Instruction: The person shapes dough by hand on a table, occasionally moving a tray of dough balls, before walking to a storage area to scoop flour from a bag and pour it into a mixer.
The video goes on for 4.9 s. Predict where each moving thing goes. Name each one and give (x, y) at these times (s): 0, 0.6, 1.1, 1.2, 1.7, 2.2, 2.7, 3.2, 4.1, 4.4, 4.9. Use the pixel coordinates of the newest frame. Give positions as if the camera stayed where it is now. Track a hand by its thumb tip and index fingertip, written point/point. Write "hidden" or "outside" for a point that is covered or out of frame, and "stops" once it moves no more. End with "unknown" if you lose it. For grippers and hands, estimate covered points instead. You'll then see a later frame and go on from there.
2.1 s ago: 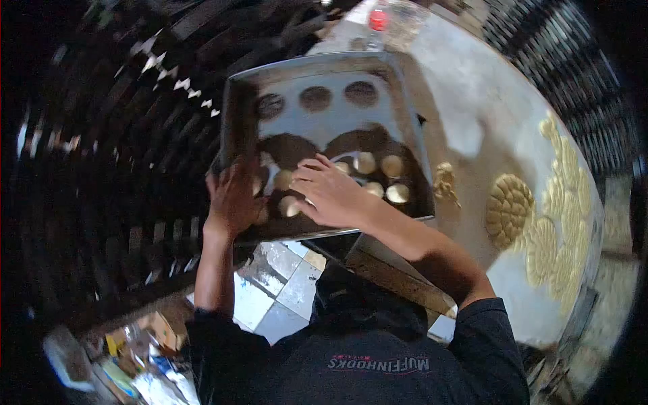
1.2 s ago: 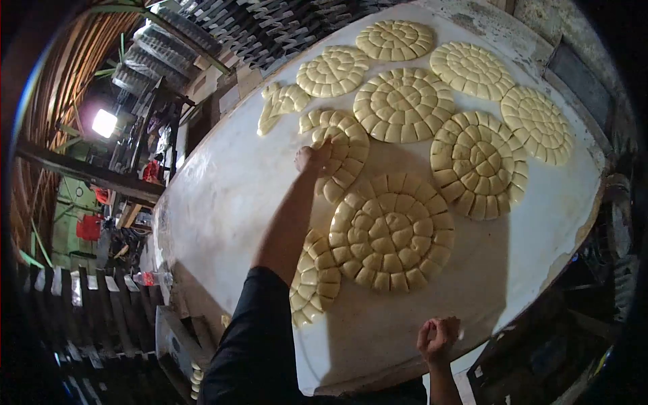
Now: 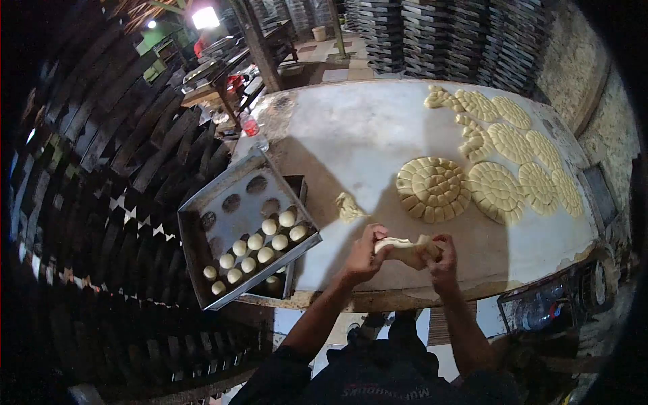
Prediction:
dough ball: (390, 246) (379, 231) (395, 234) (409, 251) (398, 258) (255, 202) hidden hidden hidden (281, 204) (281, 204)
dough ball: (427, 250) (472, 254) (459, 244) (455, 261) (459, 250) (341, 204) hidden hidden hidden (262, 210) (262, 210)
dough ball: hidden hidden hidden hidden hidden hidden hidden hidden (405, 141) (430, 237) (363, 277)
dough ball: hidden hidden hidden hidden hidden hidden hidden hidden hidden (446, 249) (483, 266)
left hand: (390, 245)/(383, 233) (398, 230)/(389, 227) (404, 232)/(400, 228) (419, 247)/(416, 242) (407, 258)/(410, 249) (263, 210)/(257, 195) (297, 173)/(283, 153) (473, 142)/(467, 139) (414, 140)/(411, 143) (439, 240)/(433, 229) (367, 264)/(363, 260)
right hand: (420, 250)/(433, 240) (469, 240)/(470, 240) (454, 241)/(456, 236) (455, 253)/(456, 247) (453, 241)/(455, 240) (325, 202)/(325, 188) (370, 205)/(373, 198) (508, 234)/(510, 236) (510, 258)/(510, 259) (452, 256)/(447, 244) (483, 262)/(485, 262)

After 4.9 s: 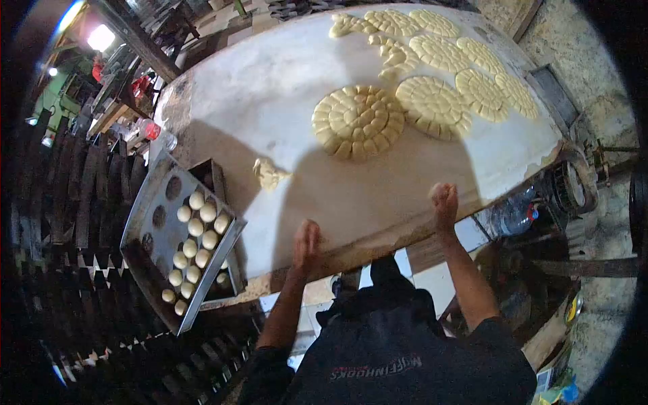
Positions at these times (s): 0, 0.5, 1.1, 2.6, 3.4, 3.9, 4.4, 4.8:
dough ball: (309, 241) (357, 224) (311, 211) (176, 236) stops
dough ball: (438, 194) (412, 210) (431, 168) (170, 247) stops
dough ball: hidden hidden hidden hidden (385, 100) (332, 193) (308, 189) (306, 210)
dough ball: hidden hidden hidden hidden hidden (407, 182) (433, 165) (436, 170)
left hand: (307, 227)/(301, 223) (370, 218)/(366, 213) (324, 203)/(320, 200) (363, 157)/(360, 118) (398, 104)/(383, 98) (344, 196)/(323, 186) (329, 184)/(316, 178) (320, 205)/(315, 199)
right hand: (436, 190)/(439, 189) (405, 200)/(406, 191) (423, 168)/(422, 162) (393, 153)/(397, 152) (470, 162)/(473, 165) (398, 185)/(406, 174) (423, 158)/(429, 157) (428, 170)/(430, 161)

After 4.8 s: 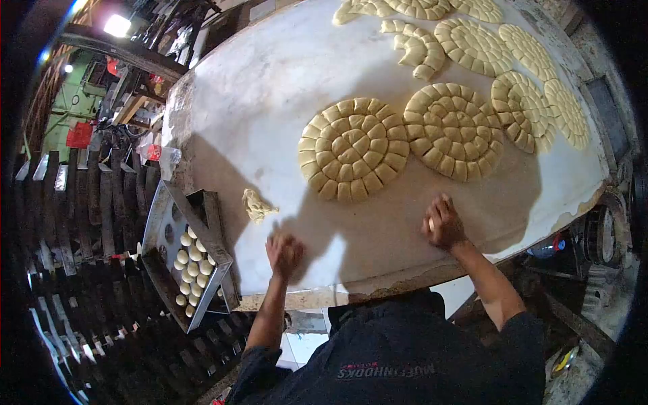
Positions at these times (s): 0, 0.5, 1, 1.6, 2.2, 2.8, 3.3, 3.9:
irregular dough scrap: (256, 206) (256, 206) (256, 206) (252, 207) (298, 213) (282, 190) stops
dough ball: (287, 251) (279, 234) (264, 271) (232, 260) (260, 242) (281, 308) (274, 328) (306, 285)
dough ball: (435, 223) (426, 200) (314, 232) (269, 224) (377, 213) (313, 314) (291, 327) (431, 261)
left hand: (302, 244)/(297, 240) (292, 223)/(288, 222) (271, 272)/(272, 268) (239, 255)/(235, 246) (272, 236)/(272, 226) (291, 302)/(297, 302) (283, 331)/(280, 321) (323, 278)/(320, 276)
right hand: (426, 221)/(430, 210) (416, 191)/(419, 186) (299, 226)/(308, 222) (251, 218)/(256, 213) (361, 206)/(368, 199) (292, 317)/(287, 290) (279, 329)/(289, 321) (416, 262)/(421, 255)

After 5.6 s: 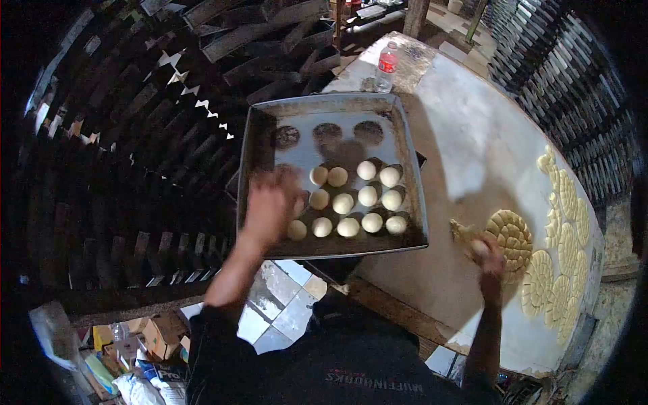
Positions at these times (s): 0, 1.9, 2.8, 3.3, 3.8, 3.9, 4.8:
dough ball: (480, 247) hidden (265, 184) stops
dough ball: hidden (525, 206) (445, 279) (458, 279) (459, 266) (469, 266) (460, 291)
dough ball: hidden hidden (497, 338) (507, 321) (514, 307) (513, 303) (480, 299)
left hand: (296, 200)/(296, 178) (522, 217)/(523, 210) (447, 290)/(452, 277) (464, 285)/(465, 281) (465, 268)/(466, 266) (476, 265)/(477, 264) (470, 294)/(472, 289)
right hand: (485, 245)/(477, 236) (531, 334)/(524, 333) (497, 330)/(502, 329) (502, 318)/(506, 314) (512, 302)/(515, 301) (513, 295)/(516, 295) (480, 287)/(480, 292)

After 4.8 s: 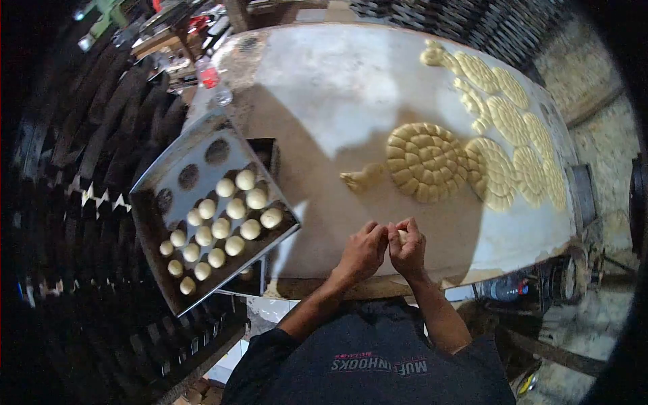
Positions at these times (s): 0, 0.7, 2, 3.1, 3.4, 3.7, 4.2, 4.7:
dough ball: (373, 243) (354, 248) (212, 168) hidden hidden hidden (233, 160) (233, 160)
dough ball: (402, 238) (464, 249) (310, 162) hidden hidden hidden (215, 169) (215, 169)
dough ball: hidden hidden hidden (494, 108) (495, 120) (527, 169) (398, 247) (368, 218)
left hand: (386, 239)/(387, 233) (370, 244)/(364, 234) (215, 169)/(211, 157) (470, 103)/(457, 98) (464, 109)/(452, 105) (481, 161)/(475, 153) (387, 238)/(371, 231) (366, 225)/(358, 216)
right hand: (392, 227)/(399, 231) (468, 241)/(471, 236) (289, 169)/(289, 151) (505, 220)/(507, 222) (507, 213)/(508, 216) (502, 213)/(498, 213) (462, 238)/(469, 228) (469, 238)/(472, 234)

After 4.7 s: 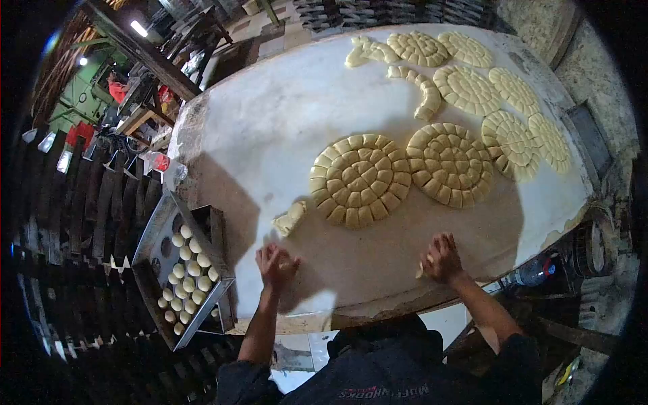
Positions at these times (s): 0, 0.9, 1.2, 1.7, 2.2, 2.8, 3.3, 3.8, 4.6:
dough ball: (279, 263) (284, 285) (305, 274) (156, 268) hidden hidden hidden (173, 255) (173, 255)
dough ball: (430, 260) (433, 240) (410, 240) (224, 239) hidden hidden hidden (166, 268) (166, 268)
dough ball: hidden hidden hidden hidden hidden (420, 112) (389, 147) (291, 275) (329, 290)
dough ball: hidden hidden hidden hidden hidden hidden hidden (356, 302) (415, 281)
left hand: (300, 264)/(288, 258) (299, 278)/(294, 271) (314, 274)/(308, 260) (160, 272)/(154, 262) (162, 247)/(146, 230) (430, 109)/(415, 103) (403, 154)/(391, 146) (299, 277)/(288, 268) (340, 281)/(336, 275)
right hand: (421, 256)/(427, 248) (423, 241)/(422, 236) (398, 233)/(401, 229) (198, 252)/(198, 239) (201, 243)/(201, 235) (478, 228)/(480, 230) (478, 230)/(481, 231) (349, 305)/(354, 289) (401, 281)/(402, 269)

